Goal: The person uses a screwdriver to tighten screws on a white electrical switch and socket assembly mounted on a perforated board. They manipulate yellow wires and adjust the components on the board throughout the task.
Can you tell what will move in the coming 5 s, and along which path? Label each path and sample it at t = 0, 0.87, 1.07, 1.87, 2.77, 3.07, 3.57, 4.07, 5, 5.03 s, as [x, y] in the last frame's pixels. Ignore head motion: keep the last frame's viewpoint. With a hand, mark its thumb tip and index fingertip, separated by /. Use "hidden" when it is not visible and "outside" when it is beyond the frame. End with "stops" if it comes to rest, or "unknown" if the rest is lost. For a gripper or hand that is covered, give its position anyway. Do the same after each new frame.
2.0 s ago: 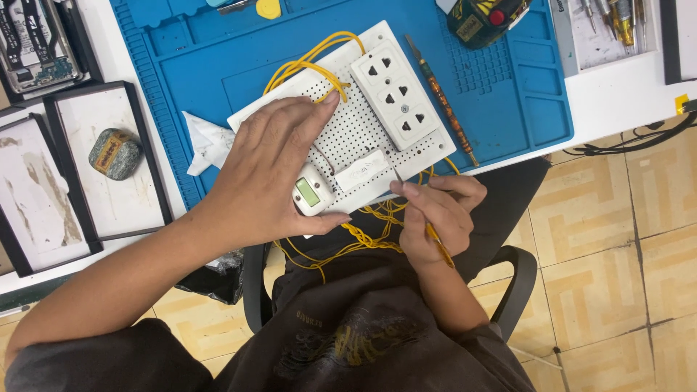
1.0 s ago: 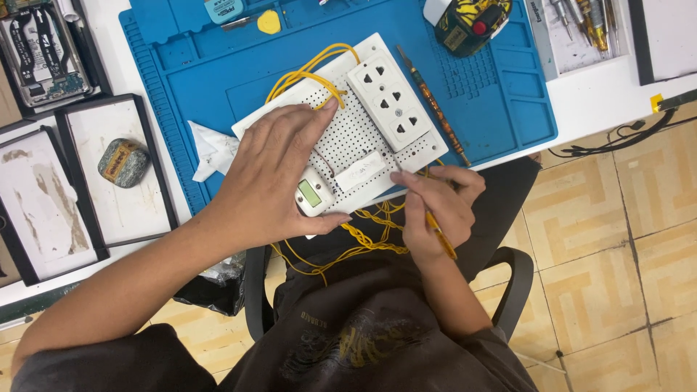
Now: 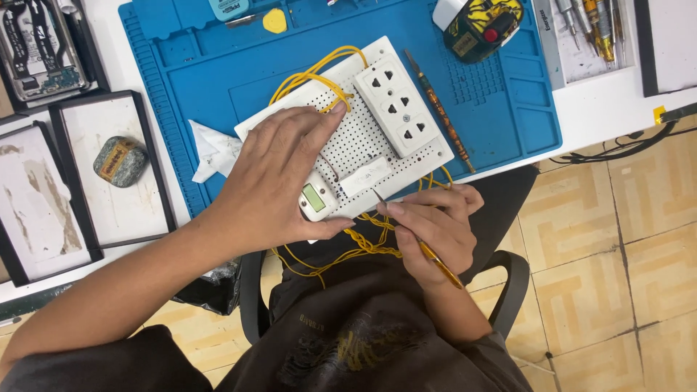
thin metal tool with yellow handle: [419, 242] [427, 230] [428, 235] [419, 231] [432, 224] [427, 234] [432, 225] [428, 226] [407, 231] [408, 232]
right hand: [402, 223]/[392, 208] [409, 206]/[397, 196] [413, 214]/[400, 203] [401, 207]/[392, 194] [416, 191]/[409, 182] [407, 207]/[401, 191] [417, 194]/[407, 179] [417, 195]/[408, 184] [394, 201]/[384, 193] [400, 196]/[390, 186]

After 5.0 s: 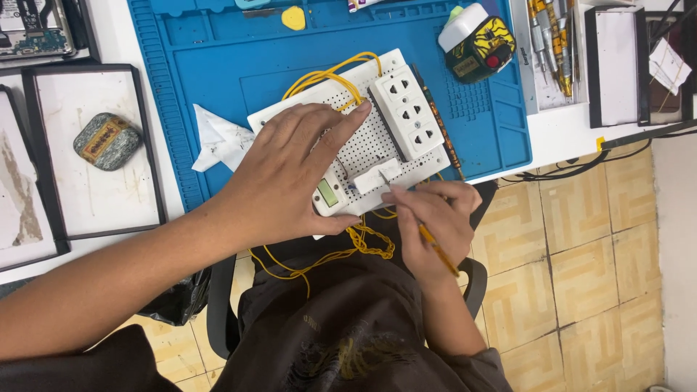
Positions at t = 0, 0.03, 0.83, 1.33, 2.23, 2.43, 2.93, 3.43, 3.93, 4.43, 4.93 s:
thin metal tool with yellow handle: [420, 226] [421, 228] [433, 221] [406, 234] [406, 246] [470, 236] [439, 201] [500, 176] [519, 189] [553, 173] [537, 210]
left hand: [356, 223]/[362, 110] [356, 223]/[362, 110] [358, 223]/[361, 110] [359, 220]/[359, 112] [357, 223]/[361, 107] [358, 225]/[362, 106] [361, 217]/[364, 106] [351, 180]/[322, 98] outside [320, 334]/[328, 316] [401, 300]/[388, 301]
right hand: [410, 199]/[400, 191] [415, 194]/[404, 185] [422, 188]/[414, 178] [382, 216]/[382, 203] [396, 231]/[384, 216] [465, 211]/[456, 194] [445, 200]/[447, 166] [513, 174]/[514, 146] [512, 164]/[496, 141] [553, 164]/[557, 130] [571, 184]/[551, 137]

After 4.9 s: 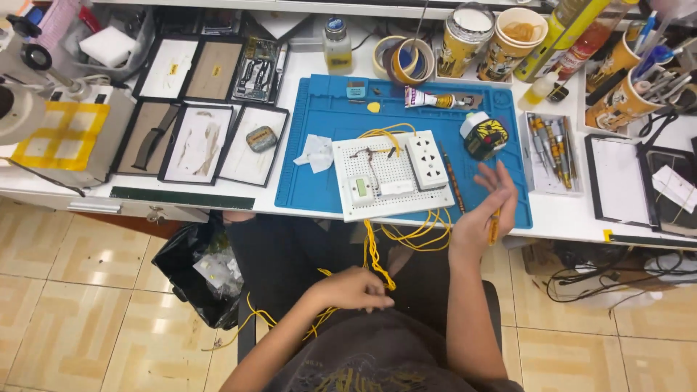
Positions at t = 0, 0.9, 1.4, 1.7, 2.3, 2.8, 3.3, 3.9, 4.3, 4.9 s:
white perforated board with socket, switch and yellow wires: [392, 175] [392, 175] [392, 175] [392, 175] [392, 175] [392, 168] [373, 152] [379, 164] stops
thin metal tool with yellow handle: [497, 211] [603, 278] [564, 290] [545, 296] [513, 306] [427, 169] [419, 150] [406, 186] [398, 191] [396, 190]
left hand: [398, 309]/[388, 314] [325, 227]/[323, 202] [279, 271]/[258, 252] [275, 272]/[256, 254] [300, 191]/[296, 185] [390, 106]/[372, 121] [379, 110]/[368, 80] [380, 160]/[398, 121] stops
right hand: [514, 189]/[503, 161] [628, 272]/[614, 250] unknown

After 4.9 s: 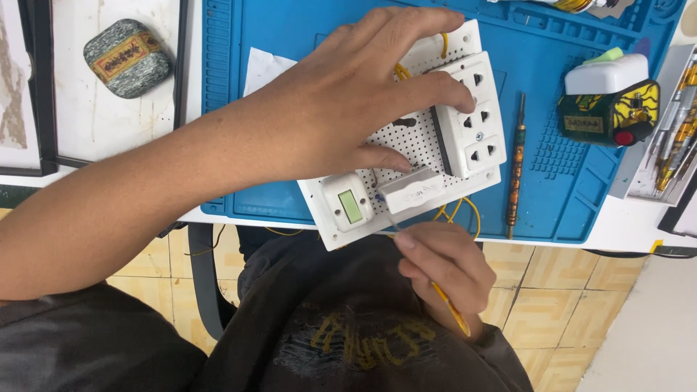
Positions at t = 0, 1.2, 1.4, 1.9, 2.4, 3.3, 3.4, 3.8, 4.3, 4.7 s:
thin metal tool with yellow handle: [429, 278] [448, 266] [449, 269] [452, 262] [444, 266] [447, 263] [449, 266] [445, 268] stops
left hand: [398, 163]/[462, 98] [405, 185]/[462, 101] stops
right hand: [407, 258]/[407, 234] [427, 249]/[416, 230] [429, 247]/[417, 229] [431, 246]/[420, 225] [425, 246]/[414, 228] [425, 241]/[417, 222] [427, 244]/[418, 224] [424, 245]/[414, 226] [422, 246]/[412, 226] [425, 250]/[414, 233]

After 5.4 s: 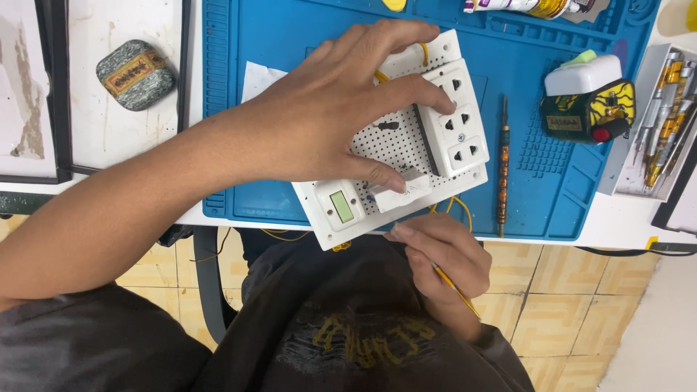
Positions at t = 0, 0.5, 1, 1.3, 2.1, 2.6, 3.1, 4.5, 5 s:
thin metal tool with yellow handle: [433, 266] [431, 263] [429, 267] [438, 265] [429, 264] [425, 267] [427, 271] [450, 268] [418, 270]

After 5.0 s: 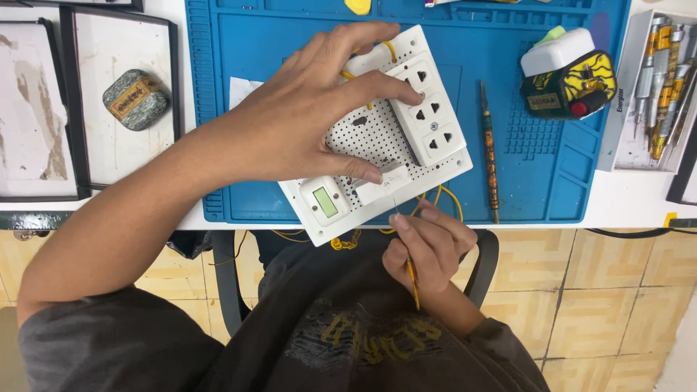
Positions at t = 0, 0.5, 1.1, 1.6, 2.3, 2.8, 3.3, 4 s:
thin metal tool with yellow handle: [408, 258] [399, 256] [452, 243] stops
left hand: [373, 172]/[413, 95] [376, 174]/[416, 95] [364, 207]/[418, 98] stops
right hand: [395, 242]/[394, 219] [405, 245]/[399, 231] [426, 216]/[423, 208] [430, 215]/[425, 204] [433, 219]/[426, 205] [433, 213]/[426, 204] [439, 213]/[431, 202] [432, 212]/[426, 202]

